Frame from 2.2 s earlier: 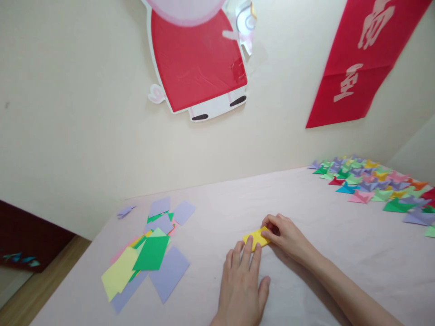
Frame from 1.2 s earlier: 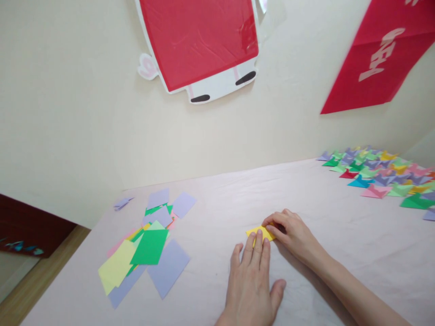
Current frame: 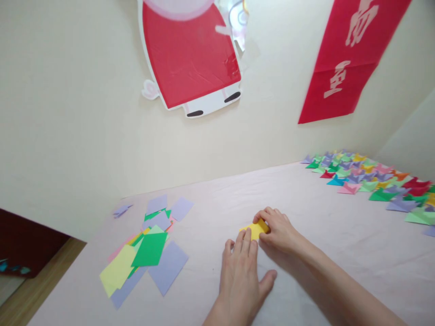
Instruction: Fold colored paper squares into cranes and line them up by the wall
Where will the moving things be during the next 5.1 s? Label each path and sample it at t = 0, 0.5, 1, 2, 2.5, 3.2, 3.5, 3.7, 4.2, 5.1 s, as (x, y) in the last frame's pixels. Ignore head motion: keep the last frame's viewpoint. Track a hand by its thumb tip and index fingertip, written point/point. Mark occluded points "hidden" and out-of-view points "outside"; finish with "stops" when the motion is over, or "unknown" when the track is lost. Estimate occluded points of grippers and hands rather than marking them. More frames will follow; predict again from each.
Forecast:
yellow origami paper: (255, 230) (256, 232) (255, 230) (254, 232) (251, 237) (240, 217) (240, 214) (241, 211) (240, 214) (241, 219)
left hand: (275, 270)/(258, 242) (256, 244)/(251, 237) (248, 240)/(248, 227) (246, 250)/(245, 223) (248, 248)/(249, 224) (235, 215)/(224, 207) unknown
right hand: (266, 234)/(255, 225) (270, 227)/(255, 226) (264, 232)/(256, 226) (273, 236)/(256, 219) (261, 234)/(252, 232) (250, 218)/(249, 209) (252, 218)/(248, 213) (255, 216)/(251, 214) (254, 217)/(248, 214) (251, 219)/(246, 220)

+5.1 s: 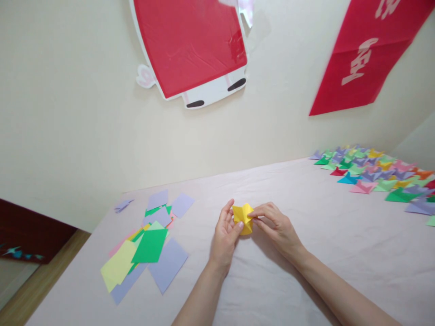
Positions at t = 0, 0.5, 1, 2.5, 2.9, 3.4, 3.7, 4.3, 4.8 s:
yellow origami paper: (244, 218) (244, 217) (244, 220) (243, 224) (242, 224) (242, 224) (243, 226) (244, 228) (243, 212)
left hand: (244, 220)/(232, 201) (238, 219)/(222, 200) unknown
right hand: (254, 218)/(249, 219) (256, 217)/(250, 214) (253, 220)/(250, 221) (251, 223)/(250, 226) (251, 221)/(253, 225) (250, 220)/(250, 222) (250, 221)/(251, 226) (250, 222)/(253, 228) (249, 226)/(250, 230)

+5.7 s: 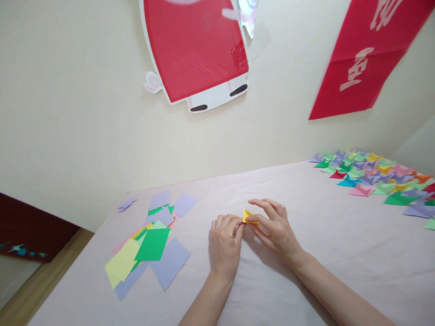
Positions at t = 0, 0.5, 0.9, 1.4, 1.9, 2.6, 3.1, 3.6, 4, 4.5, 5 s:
yellow origami paper: (248, 216) (251, 223) (249, 229) (243, 223) (245, 224) (257, 225) (253, 232) (252, 234) (254, 231) (250, 235) (249, 236)
left hand: (243, 225)/(247, 225) (247, 225)/(249, 226) (245, 222)/(246, 228) (247, 222)/(246, 224) (250, 226)/(251, 230) (247, 241)/(251, 247) (250, 255)/(256, 242) (254, 260)/(253, 243) (255, 263)/(253, 245) (249, 270)/(250, 239) (254, 276)/(251, 252)
right hand: (253, 221)/(248, 222) (253, 222)/(256, 224) (252, 223)/(253, 223) (249, 223)/(250, 220) (250, 220)/(252, 225) (254, 215)/(253, 223) (254, 219)/(250, 210) (253, 222)/(252, 206) (263, 227)/(257, 209) (256, 234)/(254, 239) (254, 230)/(256, 236)

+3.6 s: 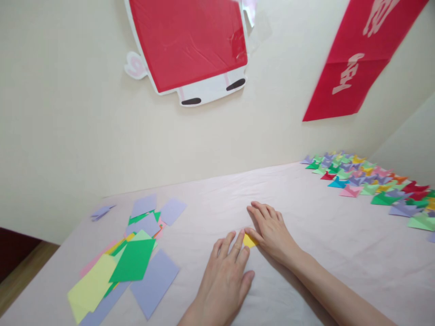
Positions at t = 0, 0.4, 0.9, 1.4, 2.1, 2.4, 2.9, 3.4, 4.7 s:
left hand: (252, 272)/(250, 252) (253, 275)/(250, 254) (246, 282)/(246, 247) (254, 291)/(249, 262) (257, 289)/(252, 254) (258, 290)/(252, 253) (259, 290)/(252, 254) (259, 291)/(251, 254) (259, 291)/(250, 262)
right hand: (249, 227)/(247, 210) (260, 233)/(253, 214) (254, 241)/(252, 247) (251, 238)/(253, 244) (249, 237)/(251, 242) (249, 238)/(250, 242) (249, 236)/(250, 242) (249, 237)/(250, 242) (257, 234)/(247, 230)

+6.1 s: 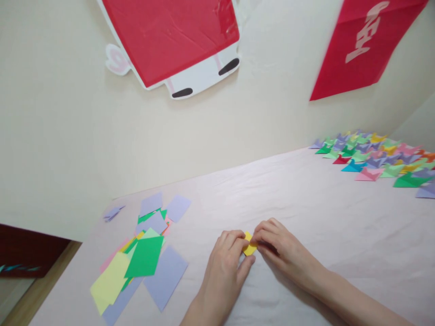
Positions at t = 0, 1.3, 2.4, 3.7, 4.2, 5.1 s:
left hand: (249, 256)/(254, 250) (240, 244)/(245, 246) (238, 243)/(244, 242) (240, 247)/(245, 243) (235, 252)/(244, 236) (239, 252)/(249, 244)

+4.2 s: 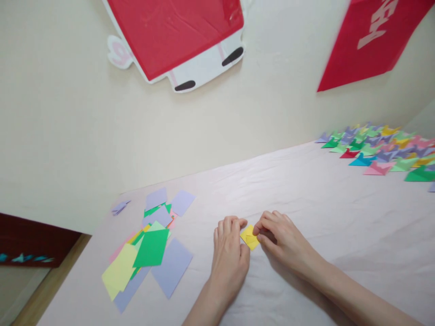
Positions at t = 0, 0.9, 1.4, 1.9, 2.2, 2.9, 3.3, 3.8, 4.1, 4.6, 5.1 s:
yellow origami paper: (250, 237) (252, 239) (257, 236) (264, 236) (263, 235) stops
left hand: (238, 244)/(248, 229) (243, 244)/(252, 236) (248, 254)/(261, 239) (250, 254)/(264, 242) (249, 255)/(263, 243) (257, 265)/(270, 247) (258, 264)/(269, 248) (259, 265)/(269, 243) (256, 265)/(267, 243) (257, 261)/(266, 243) (255, 262)/(264, 251)
right hand: (263, 233)/(256, 237) (258, 240)/(257, 244) (264, 238)/(260, 243) (277, 232)/(265, 236) (270, 240)/(271, 244) (266, 230)/(269, 236) (266, 229)/(269, 236) (265, 229)/(269, 236) (270, 228)/(265, 230) (267, 235)/(263, 232) (276, 232)/(262, 230)

